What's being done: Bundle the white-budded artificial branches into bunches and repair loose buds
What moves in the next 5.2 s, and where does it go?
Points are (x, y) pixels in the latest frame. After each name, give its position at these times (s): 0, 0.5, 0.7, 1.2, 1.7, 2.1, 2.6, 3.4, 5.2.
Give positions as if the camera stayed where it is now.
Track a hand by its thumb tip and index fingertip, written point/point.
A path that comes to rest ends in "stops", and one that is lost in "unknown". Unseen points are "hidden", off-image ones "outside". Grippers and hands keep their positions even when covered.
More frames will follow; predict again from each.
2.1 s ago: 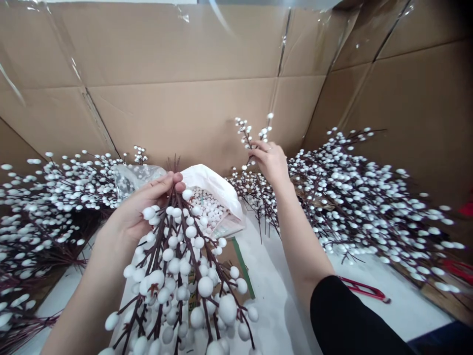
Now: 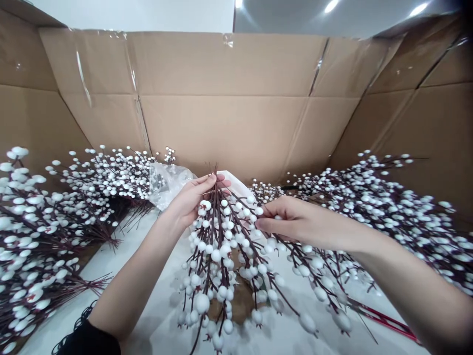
bunch of white-budded branches: (220, 256) (222, 256) (223, 256) (228, 246) (221, 257) (221, 281) (220, 285) (229, 285) hidden
white-budded branch: (268, 264) (264, 262) (269, 258) (250, 258) hidden hidden hidden hidden hidden
white-budded branch: (310, 271) (317, 280) (320, 275) (316, 273) (314, 289) (341, 305) (266, 280) (272, 285) hidden
left hand: (217, 179)/(223, 178) (220, 179)/(225, 178) (220, 178)/(226, 181) (218, 176)/(223, 176) (208, 167)/(210, 172) (228, 182)/(227, 187) (233, 187)/(236, 194) (227, 187)/(231, 188) unknown
right hand: (257, 227)/(278, 236) (252, 225)/(275, 237) (254, 221)/(275, 233) (247, 222)/(265, 235) (269, 231)/(277, 240) (289, 179)/(282, 164) (225, 184)/(228, 158) (226, 185)/(231, 184) (257, 204)/(258, 199)

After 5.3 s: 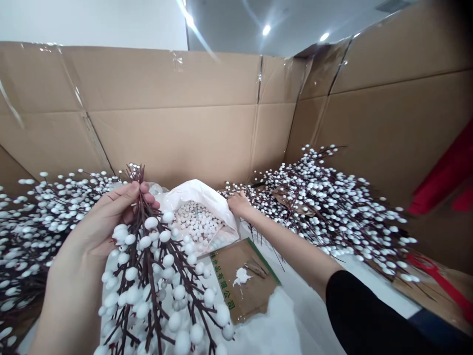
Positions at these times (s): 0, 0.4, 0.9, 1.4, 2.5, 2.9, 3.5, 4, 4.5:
bunch of white-budded branches: (159, 279) (158, 279) (162, 281) (157, 283) (180, 273) (186, 275) (192, 270) (203, 264) (199, 267)
white-budded branch: hidden hidden (233, 175) (223, 184) (238, 216) (221, 247) (222, 255) (232, 257) hidden
left hand: (145, 186)/(143, 189) (145, 186)/(143, 188) (151, 187)/(150, 192) (146, 186)/(147, 192) (172, 191)/(175, 199) (177, 190)/(181, 197) (180, 189)/(183, 199) (183, 187)/(186, 191) (186, 191)/(184, 196)
right hand: (226, 207)/(227, 201) (231, 206)/(231, 199) (237, 187)/(236, 186) (230, 196)/(227, 198) (233, 179)/(233, 187) (197, 213)/(203, 223) (198, 214)/(201, 224) (202, 213)/(203, 221) (236, 190)/(231, 193)

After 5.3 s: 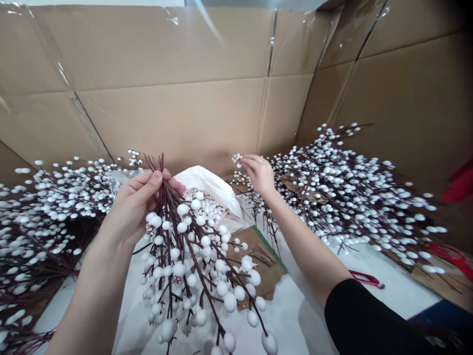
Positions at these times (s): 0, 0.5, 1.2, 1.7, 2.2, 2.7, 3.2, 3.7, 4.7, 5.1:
bunch of white-budded branches: (191, 256) (198, 266) (170, 267) (162, 253) (173, 244) (168, 233) (176, 235) (174, 242) (172, 246) (168, 262)
white-budded branch: (240, 163) (235, 234) (197, 273) (184, 240) (188, 228) (190, 233) (198, 236) hidden hidden hidden
white-budded branch: hidden hidden hidden hidden hidden hidden hidden hidden (317, 287) (201, 275)
left hand: (169, 174)/(170, 179) (183, 177)/(186, 186) (142, 171)/(159, 179) (144, 171)/(161, 178) (158, 175)/(168, 169) (169, 183)/(177, 179) (179, 192)/(180, 189) (156, 181)/(159, 188) (151, 170)/(154, 172) (147, 169)/(154, 169)
right hand: (245, 163)/(240, 163) (198, 196)/(201, 199) (175, 240)/(166, 251) (176, 204)/(186, 217) (179, 190)/(183, 195) (181, 195)/(189, 204) (184, 202)/(195, 209) (232, 191)/(235, 188) (278, 184)/(269, 223) (176, 218)/(195, 237)

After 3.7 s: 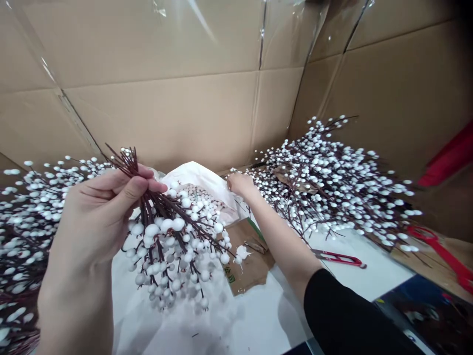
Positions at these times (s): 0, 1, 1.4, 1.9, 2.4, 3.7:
bunch of white-budded branches: (169, 232) (167, 236) (163, 251) (161, 248) (169, 246) (186, 222)
white-budded branch: hidden (285, 254) (195, 261) (175, 249) (193, 243) hidden
left hand: (148, 175)/(152, 181) (143, 164)/(147, 167) (140, 164)/(147, 164) (140, 163)/(147, 162) (157, 169)/(163, 169) (156, 166)/(159, 165)
right hand: (227, 186)/(230, 182) (255, 170)/(250, 206) (170, 210)/(188, 227) (160, 207)/(177, 222) (169, 199)/(172, 202) (223, 143)/(222, 148)

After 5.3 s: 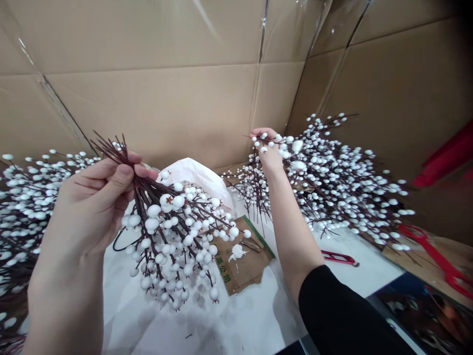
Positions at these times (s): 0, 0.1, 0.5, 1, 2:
bunch of white-budded branches: (171, 225) (172, 226) (171, 224) (166, 232) (160, 246)
white-budded branch: (275, 144) (244, 124) (257, 75) (224, 126) hidden
right hand: (255, 141)/(250, 135) (254, 142)/(249, 139) (249, 128)/(255, 110) (233, 152)/(225, 128) unknown

